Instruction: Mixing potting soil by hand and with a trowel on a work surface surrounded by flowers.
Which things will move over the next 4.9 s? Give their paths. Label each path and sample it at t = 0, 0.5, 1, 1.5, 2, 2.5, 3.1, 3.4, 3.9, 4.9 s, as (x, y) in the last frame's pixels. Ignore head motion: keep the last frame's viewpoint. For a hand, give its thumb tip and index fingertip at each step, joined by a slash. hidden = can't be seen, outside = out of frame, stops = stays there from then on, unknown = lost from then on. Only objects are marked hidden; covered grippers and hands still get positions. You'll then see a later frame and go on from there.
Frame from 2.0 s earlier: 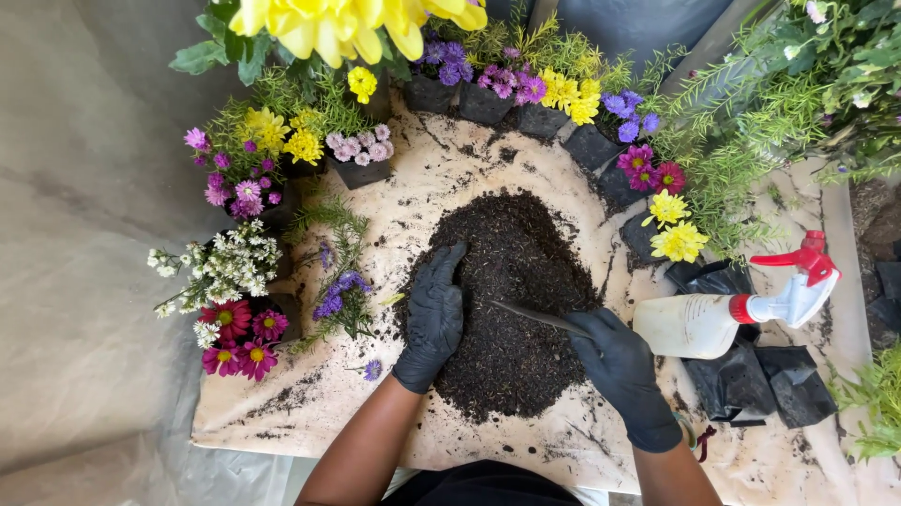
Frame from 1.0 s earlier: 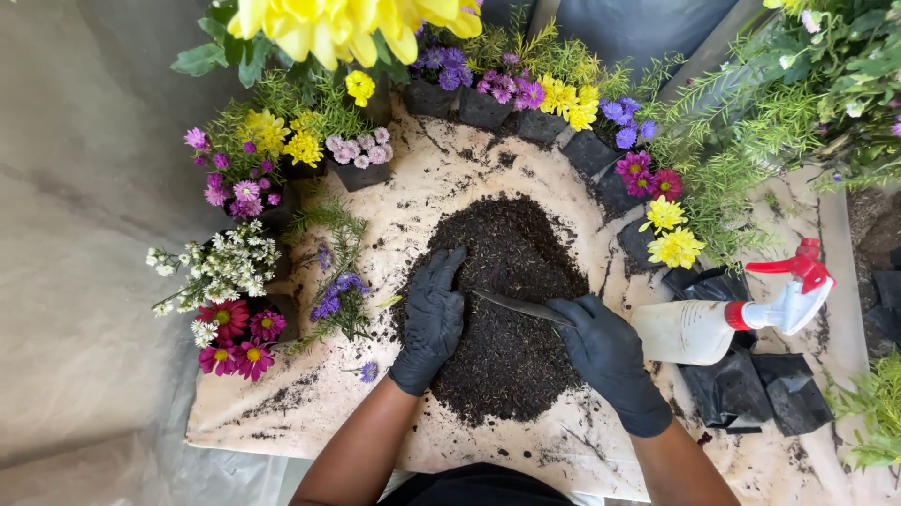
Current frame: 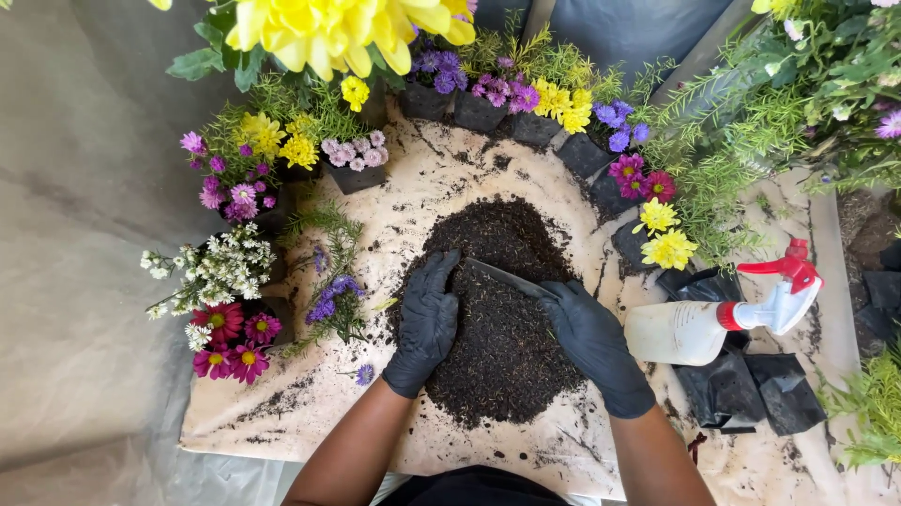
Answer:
black hand trowel: (528, 288) (530, 288) (523, 309) (533, 318) (527, 320) (528, 297) (542, 273) (545, 273) (546, 269) (590, 332)
right hand: (549, 303)/(546, 279) (548, 305)/(547, 286) (542, 323)/(533, 307) (556, 330)/(542, 315) (549, 325)/(535, 307) (547, 305)/(534, 286) (558, 284)/(548, 265) (562, 286)/(552, 267) (570, 282)/(560, 261) (607, 348)/(594, 334)

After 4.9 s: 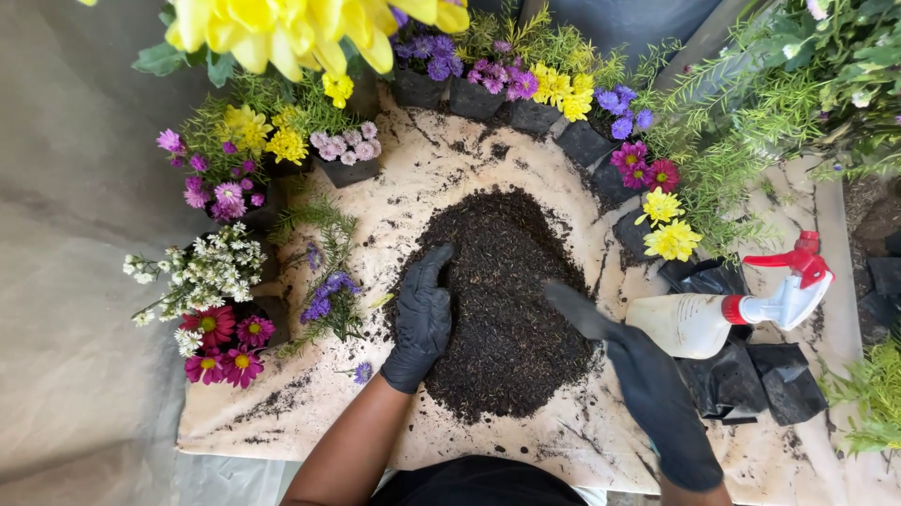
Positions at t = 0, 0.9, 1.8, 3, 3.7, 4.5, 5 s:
black hand trowel: (594, 326) (605, 346) (598, 330) (616, 322) (577, 358) (604, 322) (565, 323)
left hand: (440, 289)/(448, 249) (448, 289)/(453, 251) (450, 288)/(453, 252) (464, 295)/(459, 253) (530, 319)/(530, 292) (523, 305)/(523, 261) (499, 345)/(510, 256)
right hand: (611, 343)/(597, 328) (595, 374)/(584, 371) (601, 349)/(588, 336) (644, 350)/(634, 335) (604, 372)/(583, 373) (606, 351)/(609, 314) (589, 342)/(576, 310)

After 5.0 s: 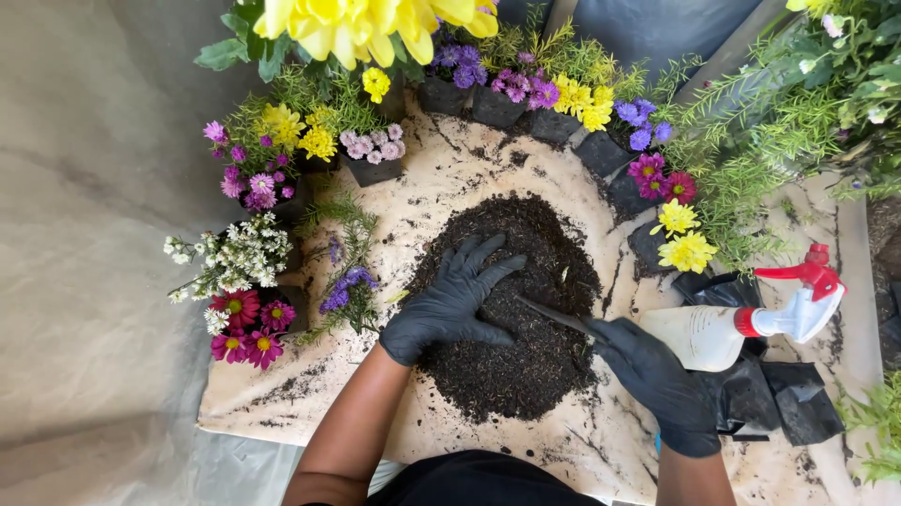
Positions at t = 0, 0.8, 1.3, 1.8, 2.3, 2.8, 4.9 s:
black hand trowel: (577, 325) (631, 348) (636, 386) stops
left hand: (510, 346)/(525, 259) (512, 315)/(521, 266) (460, 283)/(436, 306) (433, 211)/(451, 211) (481, 180)/(474, 173) (531, 236)/(529, 211) (428, 351)/(429, 321)
right hand: (600, 349)/(588, 317) (620, 380)/(628, 340) (613, 275)/(595, 294) (508, 212)/(496, 195) (542, 212)/(513, 211) (517, 242)/(521, 215) (583, 380)/(578, 353)

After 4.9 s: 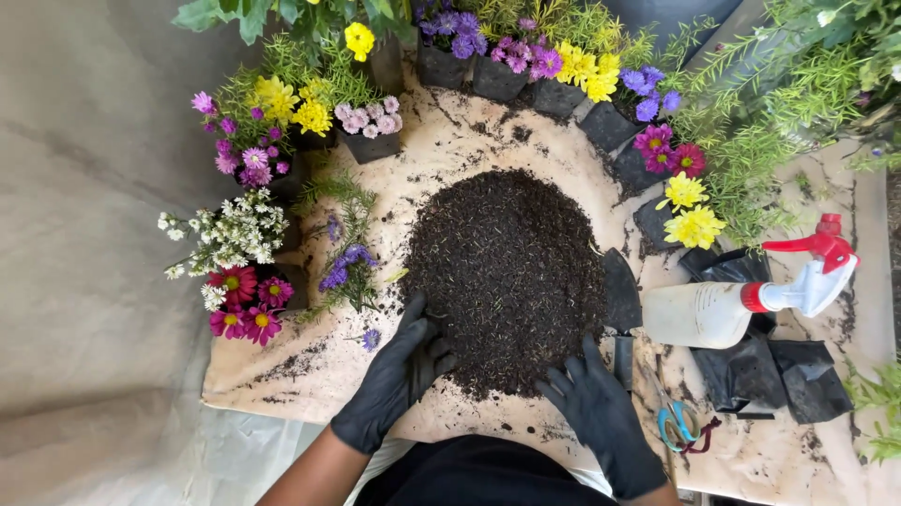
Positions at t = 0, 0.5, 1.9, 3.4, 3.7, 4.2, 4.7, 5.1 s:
left hand: (427, 327)/(428, 298) (500, 297)/(505, 246) (475, 270)/(474, 228) (458, 252)/(467, 216) (443, 243)/(459, 206) (423, 233)/(456, 210) (438, 245)/(434, 207) (480, 252)/(460, 209)
right hand: (584, 357)/(580, 331) (555, 312)/(536, 282) (499, 352)/(482, 309) (508, 356)/(473, 324) (489, 405)/(469, 400) (454, 315)/(438, 317) (560, 261)/(558, 228) (573, 289)/(600, 255)

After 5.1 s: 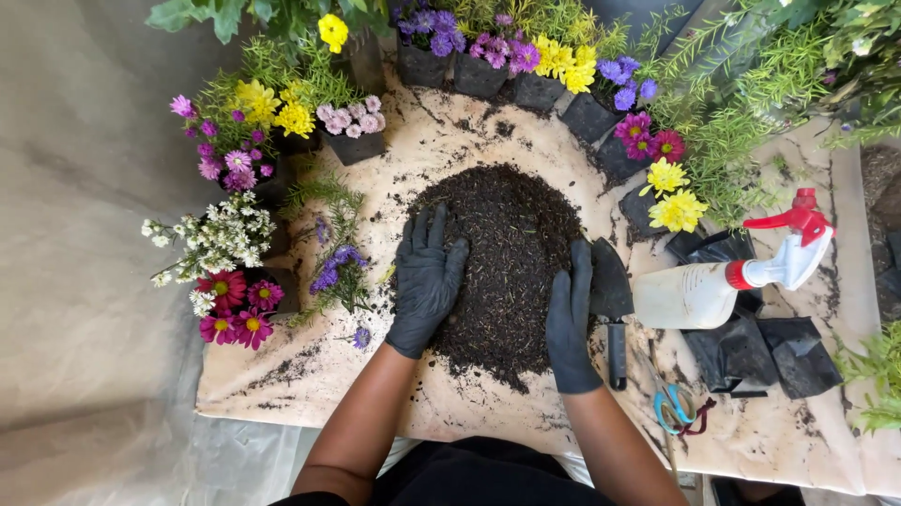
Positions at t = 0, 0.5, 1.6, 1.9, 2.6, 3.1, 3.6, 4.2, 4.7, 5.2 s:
left hand: (467, 244)/(445, 202) (519, 219)/(515, 183) (515, 181)/(507, 145) (507, 196)/(505, 163) (517, 171)/(516, 149) (501, 172)/(502, 154) (494, 277)/(512, 193) (476, 309)/(483, 215) (475, 289)/(457, 204) (495, 273)/(482, 199)
right hand: (561, 274)/(585, 241) (532, 212)/(538, 186) (518, 177)/(532, 144) (544, 191)/(540, 162) (513, 161)/(516, 139) (527, 175)/(530, 162) (523, 257)/(511, 197) (514, 309)/(516, 224) (537, 277)/(542, 208) (523, 274)/(533, 207)

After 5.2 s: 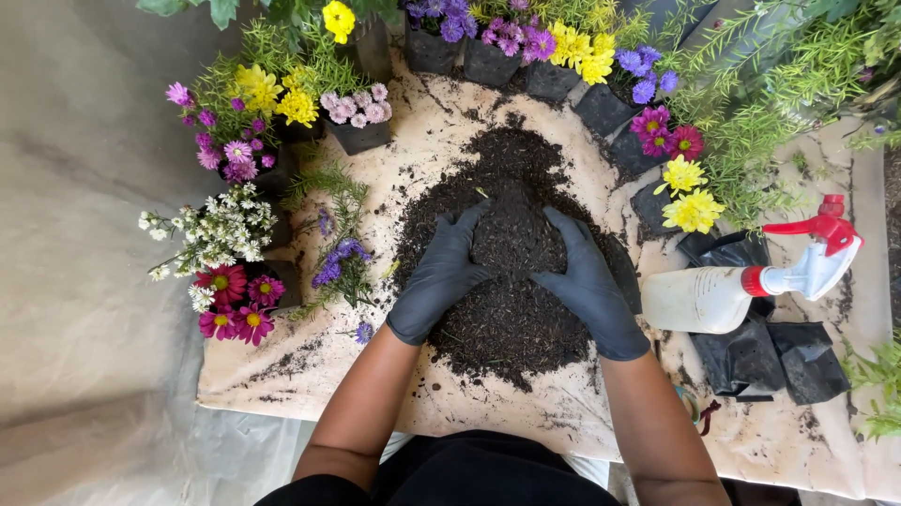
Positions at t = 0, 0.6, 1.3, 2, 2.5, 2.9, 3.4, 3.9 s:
left hand: (504, 275)/(493, 198) (486, 317)/(515, 244) (475, 285)/(437, 208) (506, 263)/(479, 185) (514, 215)/(504, 177) (517, 211)/(506, 161) (512, 151)/(500, 125) (526, 149)/(532, 140)
right hand: (533, 275)/(545, 207) (526, 320)/(504, 270) (569, 304)/(582, 247) (570, 249)/(587, 195) (543, 207)/(549, 175) (596, 202)/(579, 164) (545, 173)/(557, 143) (551, 141)/(556, 124)

